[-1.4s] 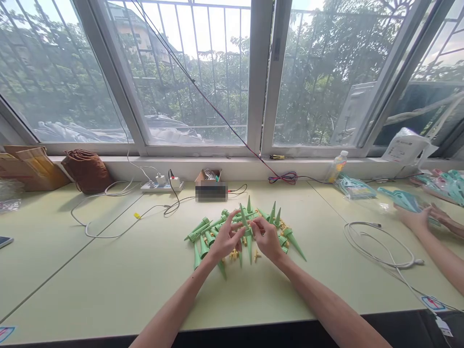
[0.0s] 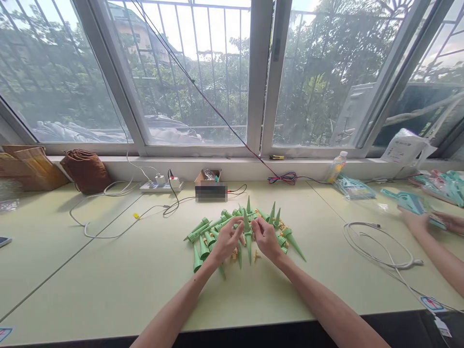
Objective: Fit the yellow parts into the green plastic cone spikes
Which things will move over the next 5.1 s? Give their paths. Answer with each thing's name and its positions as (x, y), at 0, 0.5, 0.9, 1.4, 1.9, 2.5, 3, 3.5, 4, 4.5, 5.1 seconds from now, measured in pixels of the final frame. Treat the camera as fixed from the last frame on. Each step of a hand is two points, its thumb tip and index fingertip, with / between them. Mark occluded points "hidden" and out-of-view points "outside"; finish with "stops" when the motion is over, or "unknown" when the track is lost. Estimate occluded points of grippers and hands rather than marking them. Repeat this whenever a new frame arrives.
left hand: (246, 226)/(247, 222) (240, 222)/(244, 249) (246, 230)/(240, 238) (248, 229)/(240, 235) (248, 233)/(243, 234) (242, 223)/(241, 243) (243, 226)/(248, 244) (247, 233)/(251, 234) (247, 236)/(252, 223) (244, 232)/(253, 222) (244, 224)/(241, 238)

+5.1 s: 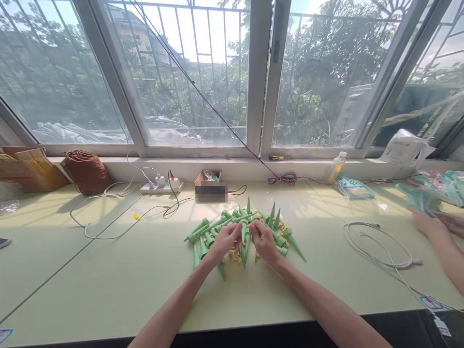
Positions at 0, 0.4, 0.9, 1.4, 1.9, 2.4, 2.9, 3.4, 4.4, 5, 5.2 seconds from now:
green plastic cone spike: (244, 231) (245, 233) (244, 226) (247, 221) (244, 229) (245, 227) (247, 225) (246, 227) (245, 230) (244, 227) (246, 222)
left hand: (244, 225)/(241, 238) (247, 230)/(240, 237) (247, 232)/(244, 233) (248, 227)/(246, 225) (242, 222)/(247, 236) (246, 233)/(245, 234) (247, 233)/(251, 229) (240, 221)/(241, 245) (251, 237)/(247, 235) (249, 233)/(245, 231) (247, 228)/(244, 233)

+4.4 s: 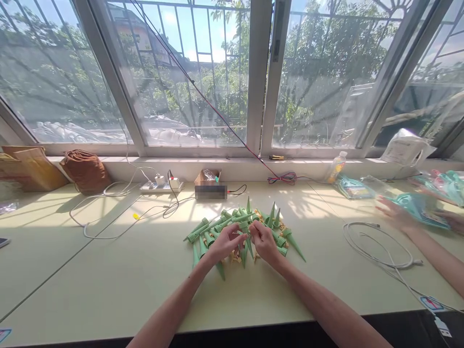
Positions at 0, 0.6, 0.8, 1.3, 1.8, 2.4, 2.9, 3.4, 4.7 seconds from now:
left hand: (250, 237)/(247, 235) (249, 232)/(245, 231) (247, 228)/(244, 233) (238, 219)/(244, 247) (241, 223)/(247, 242) (247, 234)/(250, 229) (246, 233)/(252, 228) (243, 224)/(245, 232) (249, 233)/(247, 219)

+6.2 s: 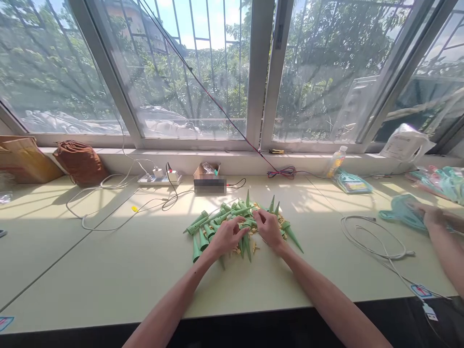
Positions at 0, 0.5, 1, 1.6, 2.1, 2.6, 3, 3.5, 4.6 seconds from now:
left hand: (249, 227)/(247, 224) (237, 219)/(238, 220) (236, 218)/(239, 218) (240, 219)/(241, 224) (248, 231)/(244, 234) (248, 231)/(243, 234) (244, 224)/(242, 232) (245, 228)/(247, 229) (245, 224)/(244, 230)
right hand: (255, 211)/(258, 223) (255, 212)/(258, 224) (254, 221)/(249, 215) (257, 225)/(252, 222) (257, 231)/(249, 221) (258, 230)/(248, 222) (254, 218)/(251, 213) (248, 221)/(246, 217) (253, 212)/(263, 226)

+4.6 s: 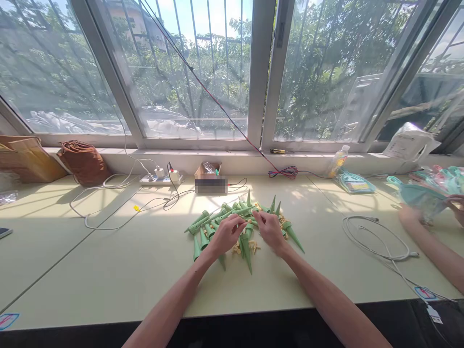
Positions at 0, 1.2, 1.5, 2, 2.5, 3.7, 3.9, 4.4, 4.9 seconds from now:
green plastic cone spike: hidden hidden hidden (242, 243) (240, 235) (239, 231) (239, 230) stops
left hand: (246, 224)/(245, 229) (245, 225)/(245, 229) (251, 241)/(242, 241) (249, 229)/(247, 230) (244, 219)/(242, 220) (240, 214)/(238, 217) (240, 214)/(239, 217) (243, 216)/(246, 216) (242, 215)/(246, 214)
right hand: (254, 212)/(264, 226) (254, 213)/(256, 221) (254, 213)/(253, 217) (254, 213)/(252, 215) (254, 212)/(253, 216) (249, 217)/(247, 217) (249, 219)/(246, 218) (245, 223)/(242, 222) (246, 222)/(242, 220)

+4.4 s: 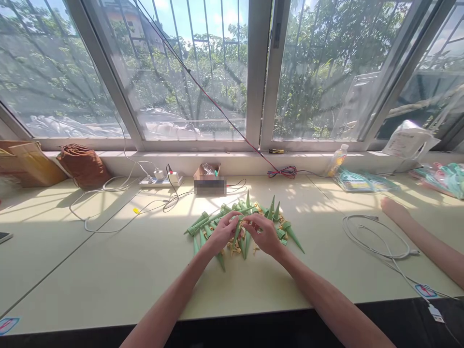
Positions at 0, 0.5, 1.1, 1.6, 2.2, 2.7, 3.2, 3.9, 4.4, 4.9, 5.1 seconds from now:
green plastic cone spike: (238, 227) (237, 227) (239, 218) stops

